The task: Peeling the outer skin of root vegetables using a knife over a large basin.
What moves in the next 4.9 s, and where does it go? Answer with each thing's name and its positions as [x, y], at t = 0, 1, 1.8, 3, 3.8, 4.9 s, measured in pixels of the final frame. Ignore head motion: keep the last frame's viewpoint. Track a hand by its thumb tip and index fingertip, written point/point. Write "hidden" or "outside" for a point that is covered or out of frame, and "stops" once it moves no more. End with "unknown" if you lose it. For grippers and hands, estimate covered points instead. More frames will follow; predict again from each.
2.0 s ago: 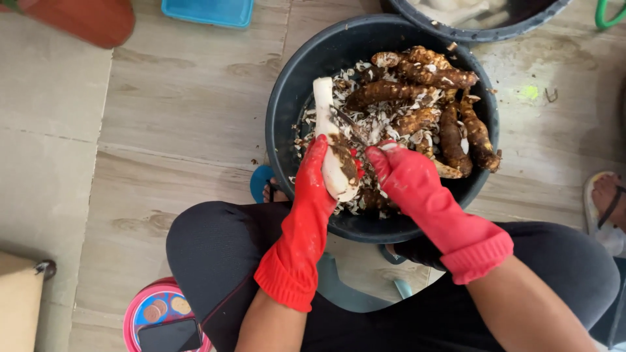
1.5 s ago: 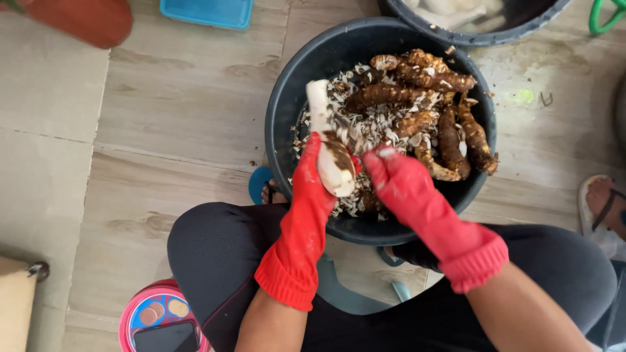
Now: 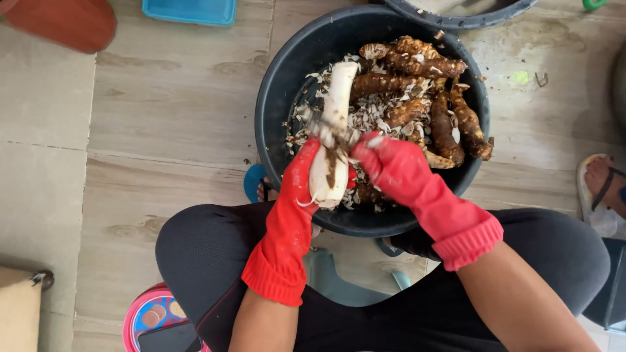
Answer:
long white peeled root vegetable: [333, 138] [319, 137] [345, 143] [312, 124] [312, 117] [322, 129]
metal peeler knife with yellow handle: [346, 144] [342, 167] [368, 111] [348, 163] [368, 152] [365, 165]
left hand: [313, 142]/[334, 140] [308, 165]/[320, 164] [314, 163]/[327, 141] [291, 135]/[291, 118] [295, 132]/[303, 112] [292, 135]/[314, 122]
right hand: [359, 154]/[362, 156] [357, 177]/[355, 173] [369, 135]/[375, 146] [361, 177]/[368, 174] [375, 158]/[361, 181] [375, 163]/[366, 202]

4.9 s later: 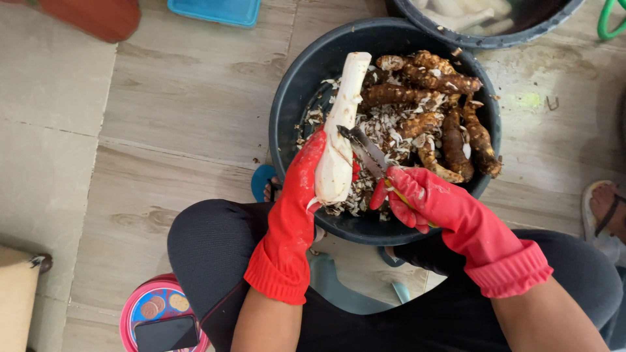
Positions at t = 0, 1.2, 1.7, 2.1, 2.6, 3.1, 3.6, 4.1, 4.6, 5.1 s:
long white peeled root vegetable: [339, 131] [349, 128] [350, 134] [355, 136] [343, 132] [333, 119] [341, 124] [343, 125] [339, 127] [337, 118]
metal peeler knife with yellow handle: [379, 170] [386, 161] [380, 166] [378, 163] [381, 146] [376, 170] [365, 168] [369, 160] [396, 130] [380, 158]
left hand: [309, 134]/[331, 124] [354, 165]/[338, 115] [357, 174]/[339, 117] [367, 181]/[348, 124] [369, 168]/[328, 114] [350, 164]/[322, 104] [351, 167]/[326, 114] [348, 158]/[329, 115] stops
right hand: [391, 169]/[377, 206] [397, 164]/[381, 193] [392, 164]/[376, 205] [390, 160]/[379, 204] [392, 152]/[384, 182] [390, 180]/[384, 190] [374, 183]/[380, 168] [378, 174]/[378, 186] [396, 145]/[394, 162] [390, 165]/[383, 197]

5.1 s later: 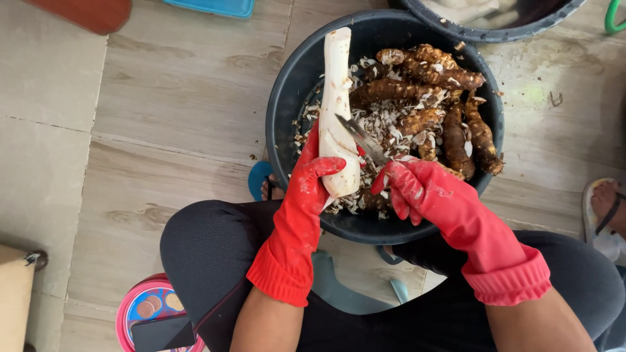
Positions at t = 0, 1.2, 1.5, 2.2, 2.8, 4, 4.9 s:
metal peeler knife with yellow handle: [380, 159] [372, 158] [385, 152] [367, 165] [381, 171] [373, 169] [378, 170]
left hand: [342, 160]/[326, 114] [360, 163]/[327, 107] [351, 155]/[322, 105] [338, 153]/[314, 110] [344, 162]/[313, 104] [337, 156]/[313, 107] [339, 162]/[320, 106]
right hand: [390, 167]/[383, 199] [386, 163]/[383, 195] [397, 159]/[390, 179] [378, 180]/[384, 169] [396, 182]/[396, 192] [384, 183]/[394, 170] [391, 177]/[393, 209]

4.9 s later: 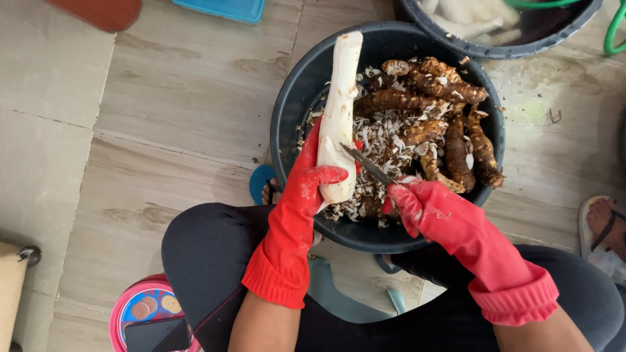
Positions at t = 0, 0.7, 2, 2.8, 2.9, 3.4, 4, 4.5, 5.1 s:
left hand: [345, 168]/[329, 112] [353, 170]/[323, 101] [334, 137]/[334, 111] [327, 138]/[324, 104] [327, 139]/[323, 104] [326, 135]/[319, 105] [317, 135]/[313, 105] [325, 133]/[318, 100] [331, 141]/[328, 104]
right hand: [396, 185]/[397, 217] [406, 180]/[401, 221] [392, 184]/[395, 224] [403, 188]/[403, 214] [400, 189]/[401, 215] [382, 192]/[389, 184] [395, 188]/[392, 202] [397, 186]/[396, 196] [393, 187]/[390, 206]

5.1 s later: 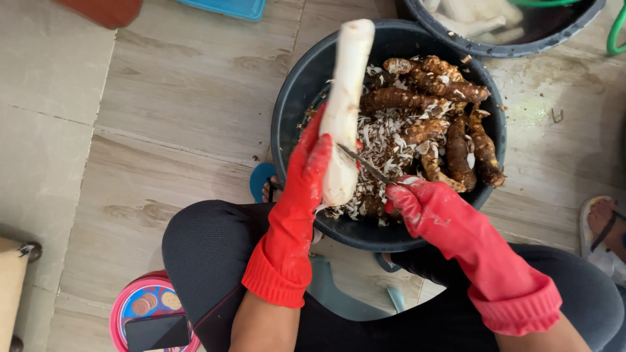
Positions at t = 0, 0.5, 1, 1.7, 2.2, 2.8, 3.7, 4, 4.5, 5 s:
long white peeled root vegetable: [341, 115] [346, 113] [348, 143] [369, 167] [374, 171] [376, 173] [341, 143] [360, 152] [358, 157] [367, 173]
metal peeler knife with yellow handle: [382, 178] [396, 187] [381, 162] [390, 128] [408, 115] [446, 95] [387, 163] [400, 147] [385, 153] [378, 149]
left hand: [331, 139]/[328, 102] [328, 136]/[328, 98] [343, 150]/[349, 134] [361, 165]/[367, 143] [379, 187]/[376, 144] [376, 189]/[374, 147] [353, 158]/[332, 121] [370, 164]/[355, 129] [366, 163]/[356, 132] [376, 184]/[368, 146]
right hand: [393, 186]/[390, 205] [414, 185]/[398, 230] [393, 182]/[394, 157] [388, 159]/[396, 146] [412, 142]/[418, 128] [433, 124]/[436, 116] [401, 182]/[404, 171] [405, 162]/[406, 156] [394, 174]/[395, 158] [424, 130]/[432, 122]

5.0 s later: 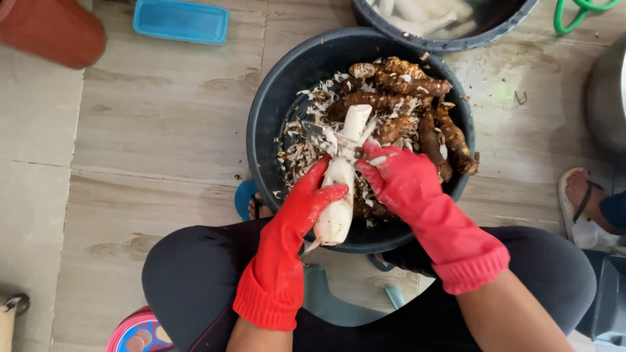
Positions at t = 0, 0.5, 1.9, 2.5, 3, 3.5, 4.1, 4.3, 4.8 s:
long white peeled root vegetable: [340, 176] [338, 169] [325, 155] [337, 167] [322, 167] [294, 160] [284, 155] [297, 160] [306, 164]
metal peeler knife with yellow handle: [352, 150] [376, 120] [349, 150] [377, 112] [373, 143] [330, 197] [332, 186] [337, 168] [337, 159]
left hand: [348, 185]/[339, 149] [353, 196]/[338, 171] [311, 156]/[328, 154] [313, 160]/[346, 174] [306, 156]/[320, 148] [281, 162]/[282, 160] [278, 143]/[276, 144] [289, 146]/[283, 144] [287, 148]/[306, 156]
right hand: [393, 126]/[400, 117] [382, 139]/[390, 124] [355, 169]/[357, 158] [377, 141]/[381, 132] [372, 142]/[374, 152] [340, 197]/[345, 188] [342, 195]/[348, 192] [345, 177]/[353, 173] [343, 175]/[350, 171]

